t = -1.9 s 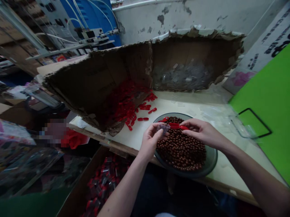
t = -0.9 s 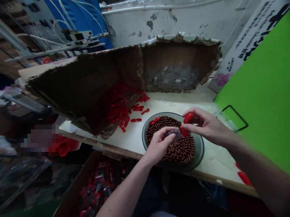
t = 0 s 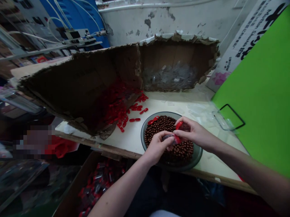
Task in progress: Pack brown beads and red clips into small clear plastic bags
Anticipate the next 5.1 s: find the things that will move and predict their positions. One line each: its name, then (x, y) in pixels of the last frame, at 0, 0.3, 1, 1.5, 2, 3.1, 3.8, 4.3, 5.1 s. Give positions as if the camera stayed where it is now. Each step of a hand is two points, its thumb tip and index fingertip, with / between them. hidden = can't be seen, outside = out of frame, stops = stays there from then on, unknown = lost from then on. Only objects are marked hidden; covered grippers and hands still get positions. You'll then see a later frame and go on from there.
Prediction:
small clear plastic container: (170, 140) (171, 141) (176, 151) hidden hidden hidden hidden hidden hidden
red plastic clip: (178, 132) (180, 136) (182, 148) hidden hidden hidden hidden hidden hidden
small clear plastic container: hidden hidden hidden hidden (221, 137) (171, 131) (174, 130) stops
left hand: (175, 137)/(176, 136) (175, 137)/(175, 136) (179, 138)/(177, 147) unknown
right hand: (174, 130)/(178, 128) (180, 118)/(180, 130) (174, 127)/(160, 128) (215, 150)/(211, 146) (215, 140)/(213, 135) (171, 135)/(170, 130) (175, 136)/(170, 123) (176, 136)/(174, 120) (179, 135)/(178, 124)

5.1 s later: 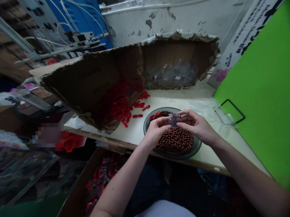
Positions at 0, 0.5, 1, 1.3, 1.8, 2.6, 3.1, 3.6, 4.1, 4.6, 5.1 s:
small clear plastic container: (174, 120) (173, 120) (170, 119) (170, 118) (168, 119) (141, 120) (163, 121) (174, 127) (170, 128) (169, 130) (170, 134)
red plastic clip: (155, 116) (155, 116) (155, 116) (155, 116) (155, 116) (156, 116) (180, 115) (178, 118) (175, 121) (175, 124) (175, 129)
left hand: (174, 127)/(173, 119) (173, 125)/(171, 119) (170, 122)/(170, 118) (169, 121)/(170, 117) (167, 121)/(168, 118) (141, 118)/(140, 118) (162, 121)/(162, 120) (174, 126)/(174, 126) (172, 128)/(174, 127) (170, 129)/(171, 128) (170, 133)/(173, 132)
right hand: (178, 124)/(177, 115) (178, 121)/(175, 114) (174, 121)/(173, 119) (174, 119)/(175, 119) (177, 122)/(178, 122) (157, 116)/(157, 117) (178, 113)/(176, 116) (174, 115)/(175, 118) (172, 121)/(174, 124) (174, 126)/(172, 124) (173, 133)/(174, 133)

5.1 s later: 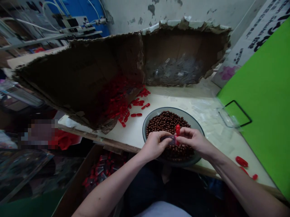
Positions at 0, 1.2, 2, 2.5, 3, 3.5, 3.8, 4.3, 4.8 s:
small clear plastic container: (172, 140) (178, 146) hidden hidden hidden hidden hidden hidden hidden
red plastic clip: (178, 134) (187, 146) hidden hidden hidden hidden hidden hidden hidden
handful of red plastic clips: hidden hidden hidden hidden hidden (112, 96) (130, 96) (169, 122) (171, 121)
left hand: (172, 140)/(176, 137) (178, 131)/(177, 141) (91, 156)/(93, 158) (99, 89)/(97, 90) unknown
right hand: (175, 140)/(176, 138) (183, 129)/(169, 125) unknown

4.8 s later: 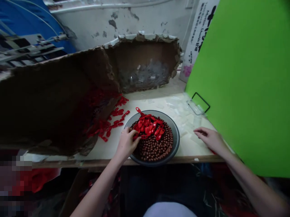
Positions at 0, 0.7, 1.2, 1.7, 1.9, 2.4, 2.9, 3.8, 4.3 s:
small clear plastic container: hidden (188, 126) (158, 143) (156, 142) (155, 141) (150, 140) (146, 140) (153, 143) (147, 132)
left hand: (139, 136)/(139, 134) (145, 141)/(148, 139) (142, 133)/(146, 131) (139, 135)/(144, 132) (138, 134)/(143, 131) (141, 139)/(145, 131) (144, 143)/(146, 133) (138, 138)/(141, 134) (147, 140)/(146, 130)
right hand: (195, 132)/(194, 131) (182, 127)/(183, 125) (161, 142)/(159, 143) (155, 142)/(153, 145) (153, 146)/(152, 145) (150, 142)/(150, 137) (147, 137)/(147, 136) (152, 147)/(151, 146) (153, 132)/(151, 127)

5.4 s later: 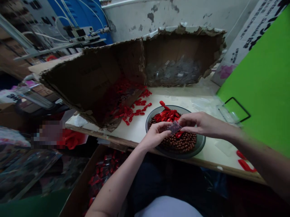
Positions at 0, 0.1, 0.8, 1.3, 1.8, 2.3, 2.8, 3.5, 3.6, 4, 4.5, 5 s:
small clear plastic container: (174, 127) (174, 126) (175, 128) (171, 122) (166, 122) (174, 124) (175, 124) (172, 124) (172, 124) (170, 121) (176, 127) (176, 131)
red plastic clip: hidden hidden hidden (179, 131) (180, 125) (182, 121) (180, 121) (175, 121) (174, 120) (174, 116) (180, 121) (183, 127)
left hand: (175, 133)/(174, 125) (175, 132)/(174, 124) (174, 134)/(174, 126) (172, 130)/(170, 120) (167, 124)/(164, 122) (176, 124)/(176, 122) (176, 125)/(178, 122) (173, 124)/(173, 121) (173, 124)/(173, 120) (171, 119)/(171, 117) (177, 125)/(179, 124) (179, 123)/(177, 130)
right hand: (182, 129)/(180, 128) (181, 128)/(178, 125) (184, 132)/(184, 130) (187, 132)/(181, 130) (183, 127)/(183, 126) (183, 116)/(180, 115) (179, 119)/(177, 117) (175, 118)/(173, 117) (175, 118)/(173, 116) (178, 117)/(174, 113) (185, 107)/(175, 110) (176, 112)/(171, 116)

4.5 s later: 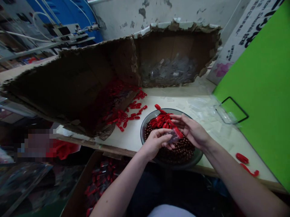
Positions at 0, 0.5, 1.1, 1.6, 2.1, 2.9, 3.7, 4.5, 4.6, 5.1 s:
small clear plastic container: (172, 137) (173, 142) (174, 147) (184, 148) (184, 146) (182, 150) (185, 151) (184, 151) (183, 150) (187, 155)
red plastic clip: (177, 130) (181, 137) (180, 144) (191, 146) (190, 144) (190, 145) (192, 148) (192, 143) (192, 143) (195, 149)
left hand: (173, 136)/(175, 133) (176, 134)/(174, 140) (177, 133)/(174, 145) (186, 134)/(184, 146) (185, 135)/(184, 147) (184, 139)/(184, 148) (188, 141)/(185, 151) (183, 138)/(191, 150) (195, 149)/(193, 151) (199, 160)/(193, 165)
right hand: (182, 114)/(171, 117) (172, 120)/(167, 123) (177, 124)/(171, 133) (189, 112)/(178, 120) (206, 114)/(186, 118) (196, 123)/(187, 126) (181, 120)/(173, 122) (193, 148)/(187, 140) (193, 149)/(188, 142) (197, 156)/(190, 149)

